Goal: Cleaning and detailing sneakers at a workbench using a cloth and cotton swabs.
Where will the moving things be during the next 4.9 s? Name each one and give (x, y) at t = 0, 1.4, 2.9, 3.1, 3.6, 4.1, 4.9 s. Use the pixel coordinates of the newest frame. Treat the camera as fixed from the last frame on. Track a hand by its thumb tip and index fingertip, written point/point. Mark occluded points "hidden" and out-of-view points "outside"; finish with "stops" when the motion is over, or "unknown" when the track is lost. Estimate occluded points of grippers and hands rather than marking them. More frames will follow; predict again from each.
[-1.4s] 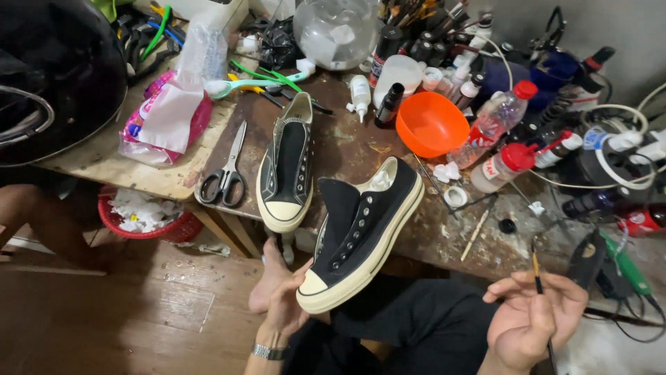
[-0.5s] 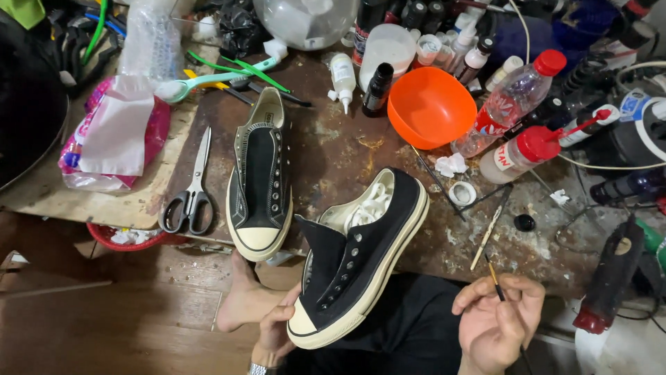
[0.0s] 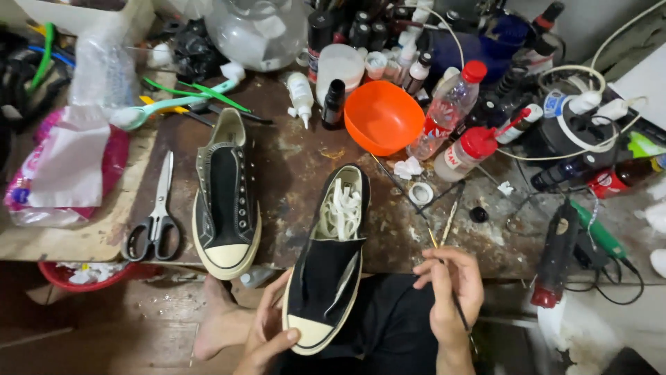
black canvas sneaker: (329, 260) (344, 259) (344, 245) stops
thin black paintbrush: (452, 292) (506, 273) (486, 225) (488, 228) (491, 204) (531, 244) (471, 300)
bundle of white shoelaces: (342, 209) (353, 187) (361, 15) (365, 5) hidden hidden (229, 138)
left hand: (298, 332)/(293, 269) (334, 193)/(335, 198) (363, 27)/(359, 7) (369, 17)/outside (434, 6)/outside unknown
right hand: (444, 263)/(440, 253) (487, 255)/(459, 247) (475, 252)/(448, 250) (477, 254)/(448, 251) (479, 239)/(447, 235) (495, 276)/(462, 256) (457, 265)/(433, 253)

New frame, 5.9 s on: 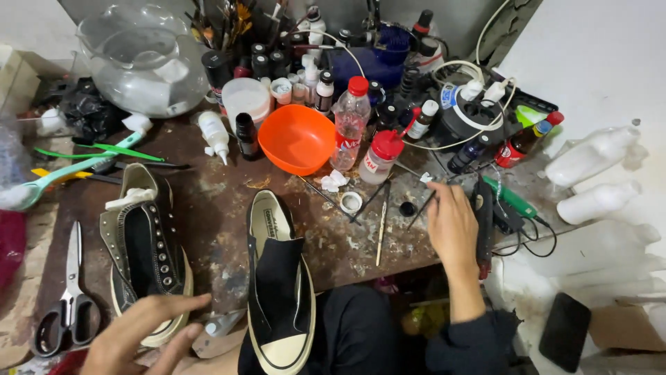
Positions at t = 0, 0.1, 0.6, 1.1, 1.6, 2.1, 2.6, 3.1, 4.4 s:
thin black paintbrush: (420, 210) (417, 192) stops
left hand: (200, 324)/(207, 296) (197, 328)/(206, 305) (207, 338)/(216, 323) (225, 340)/(236, 337) (226, 336)/(237, 335) (227, 354)/(237, 347) (219, 358)/(218, 348) (249, 324)/(251, 330) (239, 326)/(240, 328)
right hand: (436, 201)/(431, 185) (432, 187)/(426, 171) (420, 182)/(420, 159) (343, 212)/(354, 189) (341, 212)/(349, 187) (350, 215)/(357, 195) (380, 262)/(375, 280) (367, 270)/(380, 294) (363, 274)/(375, 298)

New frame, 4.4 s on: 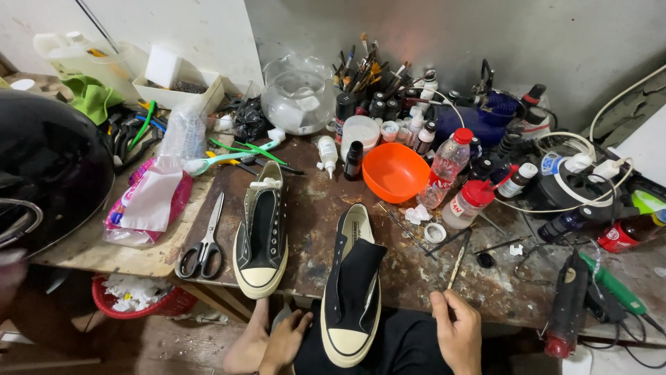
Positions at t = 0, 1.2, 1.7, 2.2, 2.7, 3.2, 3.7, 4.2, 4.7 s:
pink cotton swab packet: hidden (219, 203) (212, 180) (378, 306) (413, 347) (433, 359) (438, 361) stops
squeeze bottle with red nozzle cap: (467, 204) (467, 204) (467, 204) (467, 204) (480, 207) (478, 216) stops
left hand: (311, 312)/(308, 317) (215, 242)/(221, 232) (204, 190)/(202, 198) (349, 299)/(355, 291) (394, 342)/(402, 342) (406, 355)/(416, 355) (410, 358)/(420, 359) stops
right hand: (435, 294)/(442, 321) (434, 292)/(435, 318) (434, 293)/(436, 318) (477, 251)/(485, 246) (460, 213)/(487, 189) (479, 230)/(476, 202) (485, 226)/(473, 200) (486, 226)/(468, 199) (489, 224)/(466, 199)

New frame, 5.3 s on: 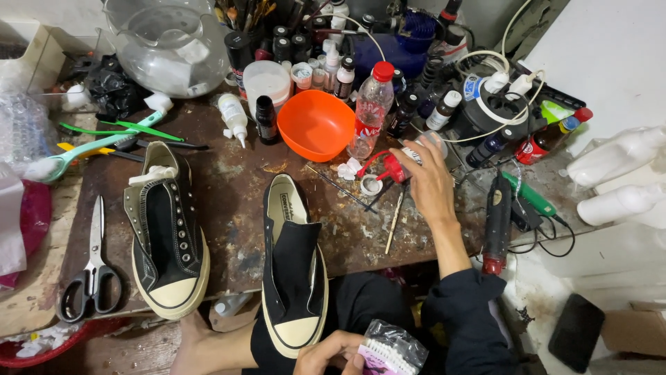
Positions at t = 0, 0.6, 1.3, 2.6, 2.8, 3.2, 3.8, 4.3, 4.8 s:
pink cotton swab packet: (392, 349) (392, 350) (389, 350) (383, 319) (387, 312) (401, 326) (404, 343) (401, 347) (395, 341)
squeeze bottle with red nozzle cap: (412, 157) (413, 157) (419, 141) (410, 139) stops
left hand: (365, 348)/(374, 345) (364, 349)/(374, 348) (365, 352)/(371, 353) (356, 325)/(365, 321) (364, 323)/(371, 316) (402, 331)/(399, 317) (407, 357)/(404, 338) (407, 354)/(401, 334) (402, 351)/(398, 329)
right hand: (421, 167)/(394, 148) (421, 170)/(394, 149) (402, 157)/(425, 123) (407, 170)/(431, 137) (402, 292)/(399, 282) (420, 321)/(419, 324) (444, 321)/(407, 337) (417, 328)/(404, 321) (418, 330)/(423, 329)

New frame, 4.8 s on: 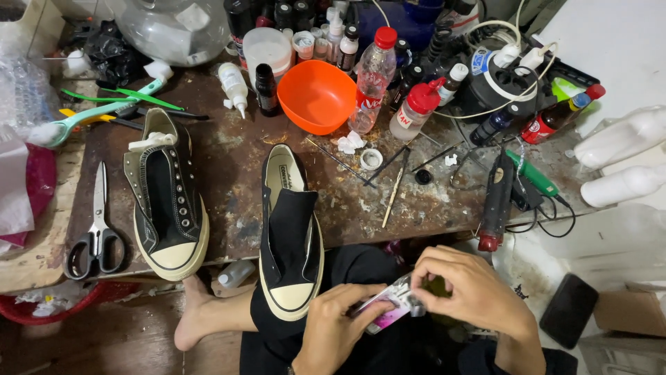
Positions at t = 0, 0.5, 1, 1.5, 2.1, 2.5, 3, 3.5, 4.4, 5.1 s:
black canvas sneaker: (289, 231) (289, 231) (289, 231) (289, 231) (289, 231) (289, 231) (234, 236) (248, 243) (263, 226) (281, 209)
pink cotton swab packet: (388, 306) (384, 307) (384, 294) (366, 218) stops
bunch of white cotton swabs: hidden hidden (426, 275) (418, 194) stops
single white cotton swab: hidden hidden hidden hidden hidden hidden (381, 216) (373, 221) (304, 188) (343, 204)
left hand: (393, 309)/(390, 289) (390, 306)/(386, 287) (380, 298)/(377, 290) (364, 231)/(356, 202) (350, 233)/(341, 204) (316, 308)/(252, 275) (268, 307)/(215, 276) (279, 335)/(231, 284) (277, 241)/(271, 223) (280, 223)/(278, 207)
right hand: (410, 292)/(416, 292) (410, 297)/(410, 292) (442, 279)/(440, 273) (429, 211)/(433, 211) (441, 208)/(444, 204) (445, 214)/(438, 216) (386, 223)/(388, 213) (378, 229)/(378, 219) (315, 183)/(308, 188) (357, 205)/(352, 205)

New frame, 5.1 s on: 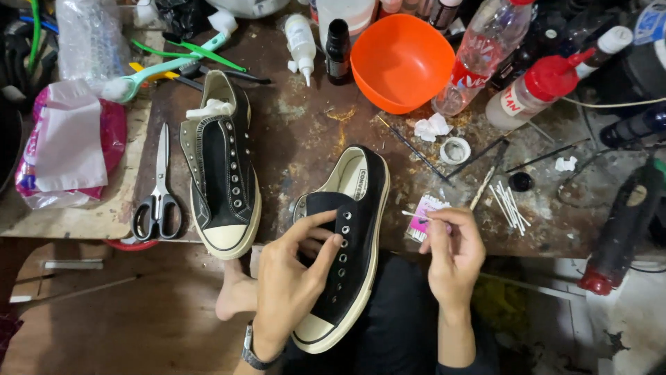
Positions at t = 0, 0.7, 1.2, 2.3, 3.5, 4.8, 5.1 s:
black canvas sneaker: (343, 248) (353, 220) (340, 217) (324, 226) (320, 203) stops
single white cotton swab: (415, 216) (480, 156) (479, 151) (465, 135) (371, 215) stops
left hand: (337, 236)/(338, 215) (341, 237)/(346, 200) (340, 237)/(344, 200) (339, 237)/(342, 202) (340, 234)/(345, 223) stops
right hand: (435, 221)/(427, 219) (495, 161)/(495, 156) (491, 157)/(493, 153) (477, 144)/(479, 147) (374, 214)/(375, 213) (376, 216)/(376, 217) (376, 216)/(376, 218)

